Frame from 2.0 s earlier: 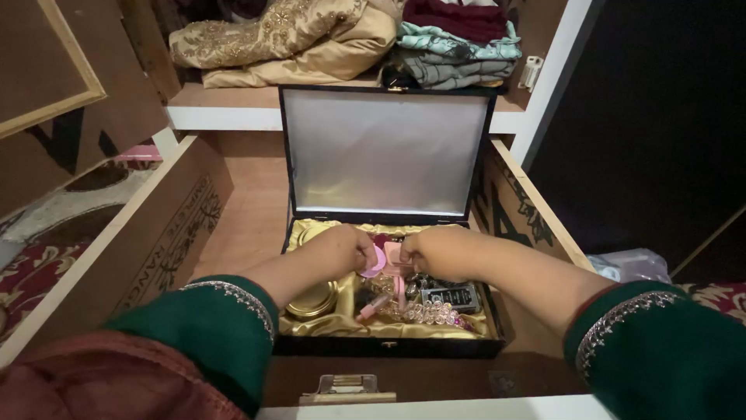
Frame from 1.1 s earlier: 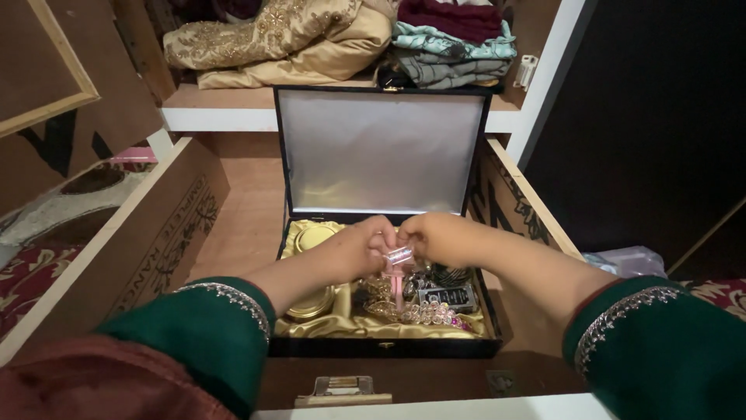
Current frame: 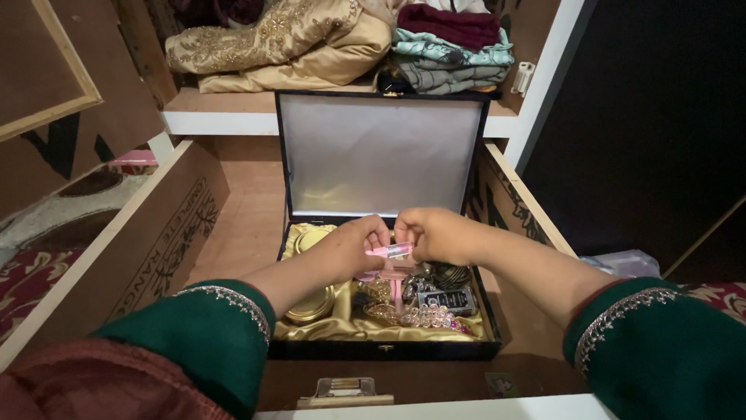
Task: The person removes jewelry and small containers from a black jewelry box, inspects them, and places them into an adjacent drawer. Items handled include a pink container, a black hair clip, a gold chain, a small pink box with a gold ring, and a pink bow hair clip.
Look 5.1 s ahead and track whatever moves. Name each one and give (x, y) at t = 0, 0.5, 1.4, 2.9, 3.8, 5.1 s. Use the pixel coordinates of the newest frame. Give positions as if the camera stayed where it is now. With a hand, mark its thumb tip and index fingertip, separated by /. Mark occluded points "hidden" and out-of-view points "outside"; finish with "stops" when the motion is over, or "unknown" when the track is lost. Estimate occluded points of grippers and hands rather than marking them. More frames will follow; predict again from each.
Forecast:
small pink cosmetic tube: (390, 251) (386, 248) (482, 173) hidden hidden (637, 323)
clear rectangular case of black hair clips: (445, 301) (445, 301) (445, 301) hidden (478, 258) (498, 231)
left hand: (382, 268)/(384, 248) (380, 263)/(384, 245) (472, 153)/(467, 167) (468, 291)/(489, 280) (479, 271)/(480, 243) (472, 209)/(472, 207)
right hand: (416, 260)/(401, 243) (412, 261)/(405, 247) (471, 190)/(465, 155) (621, 322)/(621, 329) (662, 233)/(644, 231) (525, 260)/(510, 221)

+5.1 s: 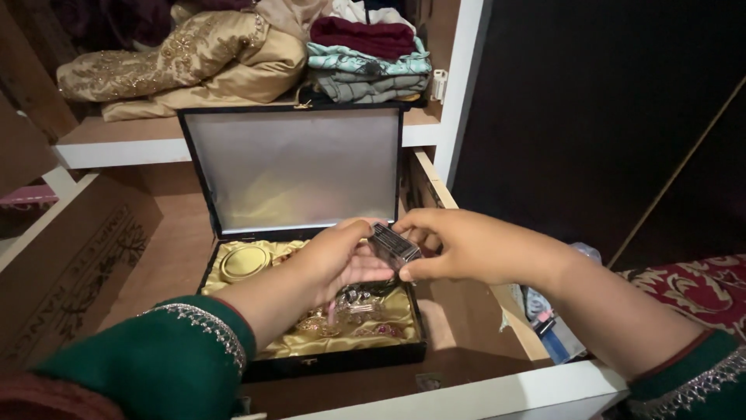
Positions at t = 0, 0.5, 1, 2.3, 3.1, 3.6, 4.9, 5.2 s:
clear rectangular case of black hair clips: (393, 247) (476, 193) (545, 275) hidden hidden hidden hidden hidden
dark bangle set with silver bell charms: (367, 296) (367, 296) (367, 296) (367, 296) (377, 292) (380, 293) (371, 235) (377, 227)
left hand: (372, 227)/(380, 224) (382, 243)/(394, 242) (395, 240)/(414, 243) (364, 242)/(371, 239) (358, 253)/(359, 249) (362, 253)/(364, 250) (384, 262)/(373, 250) (371, 252)/(377, 257)
right hand: (406, 275)/(400, 237) (494, 169)/(484, 163) (549, 262)/(547, 257) (509, 130)/(482, 120) (390, 304)/(386, 300) (401, 315)/(392, 316) (352, 219)/(351, 195) (355, 197)/(363, 185)

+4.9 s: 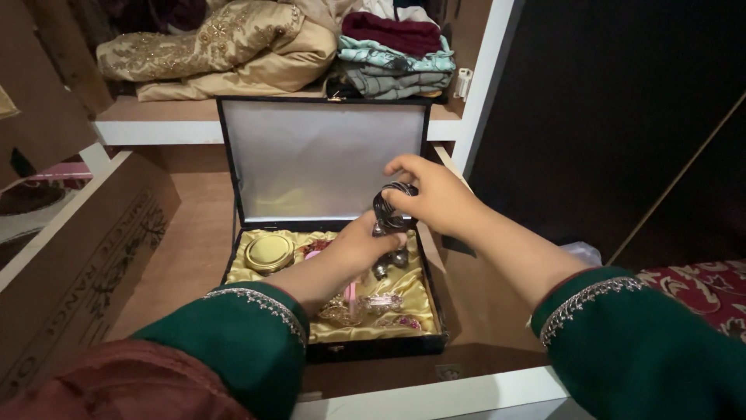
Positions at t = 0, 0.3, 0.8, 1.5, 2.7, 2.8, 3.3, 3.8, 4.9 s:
dark bangle set with silver bell charms: (394, 218) (401, 210) (402, 210) (402, 208) (401, 208) (403, 209) (414, 188) (412, 189) (421, 207)
left hand: (414, 242)/(400, 231) (403, 231)/(406, 237) (407, 232)/(414, 235) (415, 231)/(417, 238) (429, 238)/(419, 247) (428, 232)/(418, 244) (414, 246)/(409, 232) (410, 246)/(413, 237) (406, 255)/(408, 237)
right hand: (387, 198)/(386, 176) (392, 177)/(398, 166) (392, 170)/(400, 164) (394, 168)/(400, 163) (392, 171)/(396, 167) (393, 169)/(398, 166) (413, 149)/(418, 153) (409, 152)/(416, 153) (415, 192)/(406, 182)

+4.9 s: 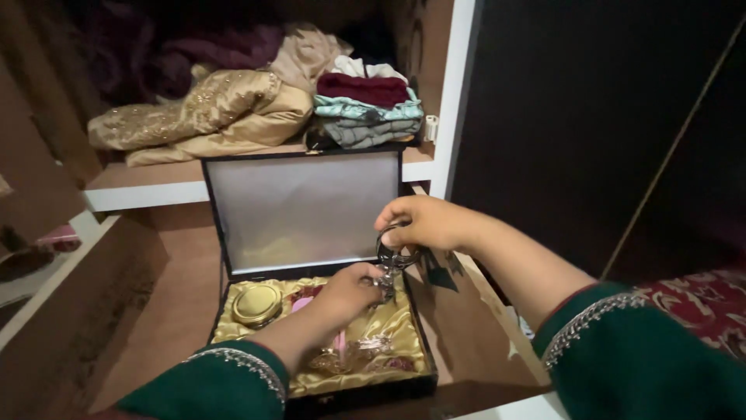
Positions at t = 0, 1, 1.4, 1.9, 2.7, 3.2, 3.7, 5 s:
dark bangle set with silver bell charms: (394, 254) (568, 246) (585, 284) (557, 337) (565, 346) stops
left hand: (388, 299)/(389, 281) (472, 261)/(483, 252) (468, 268)/(482, 249) (451, 290)/(461, 268) (453, 294)/(459, 280) (439, 262)/(440, 251) (337, 276)/(339, 272) (333, 326)/(339, 311)
right hand: (388, 240)/(380, 230) (589, 231)/(560, 217) (588, 270)/(575, 257) (586, 332)/(566, 326) (528, 289)/(525, 280) (521, 205)/(516, 199) (422, 224)/(414, 206) (393, 302)/(378, 283)

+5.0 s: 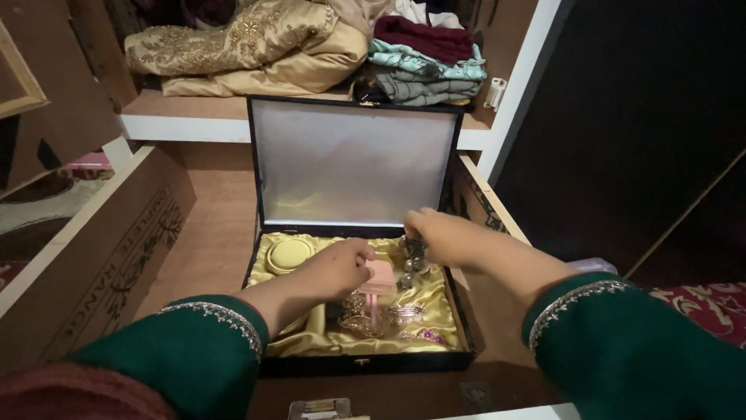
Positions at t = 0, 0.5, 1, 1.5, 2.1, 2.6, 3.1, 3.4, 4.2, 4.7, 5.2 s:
dark bangle set with silver bell charms: (414, 254) (405, 243) (397, 238) (499, 176) (700, 217) (609, 296) (589, 310) (594, 309) (636, 303) hidden hidden
left hand: (366, 274)/(371, 261) (379, 274)/(369, 236) (393, 283)/(393, 249) (462, 237)/(463, 230) (575, 270)/(582, 248) (587, 284)/(567, 291) (589, 287)/(566, 295) (589, 288)/(564, 295) (385, 265)/(384, 251) (350, 300)/(355, 282) (346, 314)/(345, 302)
right hand: (430, 259)/(416, 238) (406, 232)/(397, 217) (392, 229)/(394, 213) (515, 150)/(499, 133) (692, 177)/(701, 163) (610, 296)/(595, 287) (602, 316)/(598, 313) (585, 295)/(584, 298) (509, 190)/(488, 183) (408, 269)/(382, 248) (393, 304)/(374, 278)

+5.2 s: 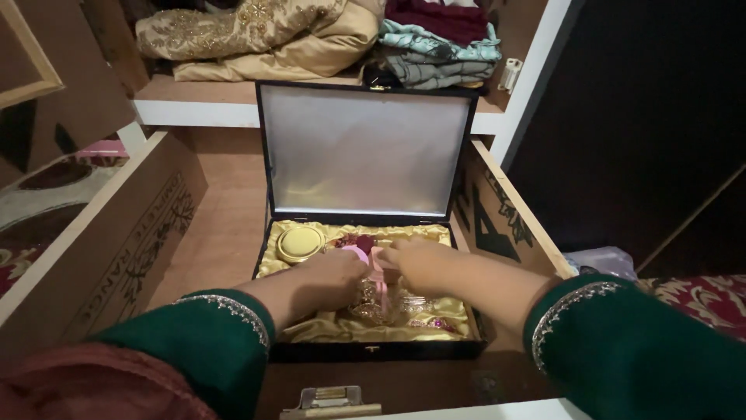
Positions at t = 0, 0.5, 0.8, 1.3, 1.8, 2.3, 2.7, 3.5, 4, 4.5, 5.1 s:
small square pink ring box: (382, 260) (387, 265) (401, 266) (400, 267) (402, 264) (387, 258) (390, 248) (388, 236) (381, 228) (381, 223) (385, 231)
left hand: (356, 293)/(354, 281) (349, 293)/(350, 288) (351, 293)/(351, 284) (353, 306)/(352, 291) (354, 286)/(361, 270) (390, 284)/(389, 237) (386, 268)/(381, 227) (381, 256)/(380, 215) (389, 254)/(372, 203) (394, 250)/(375, 201) (376, 255)/(369, 202)
right hand: (402, 283)/(384, 257) (407, 296)/(389, 273) (411, 278)/(410, 265) (403, 287)/(404, 274) (398, 273)/(402, 250) (393, 255)/(393, 243) (392, 253)/(384, 233) (394, 245)/(382, 219) (391, 239)/(372, 205) (390, 225)/(384, 201) (388, 238)/(380, 209)

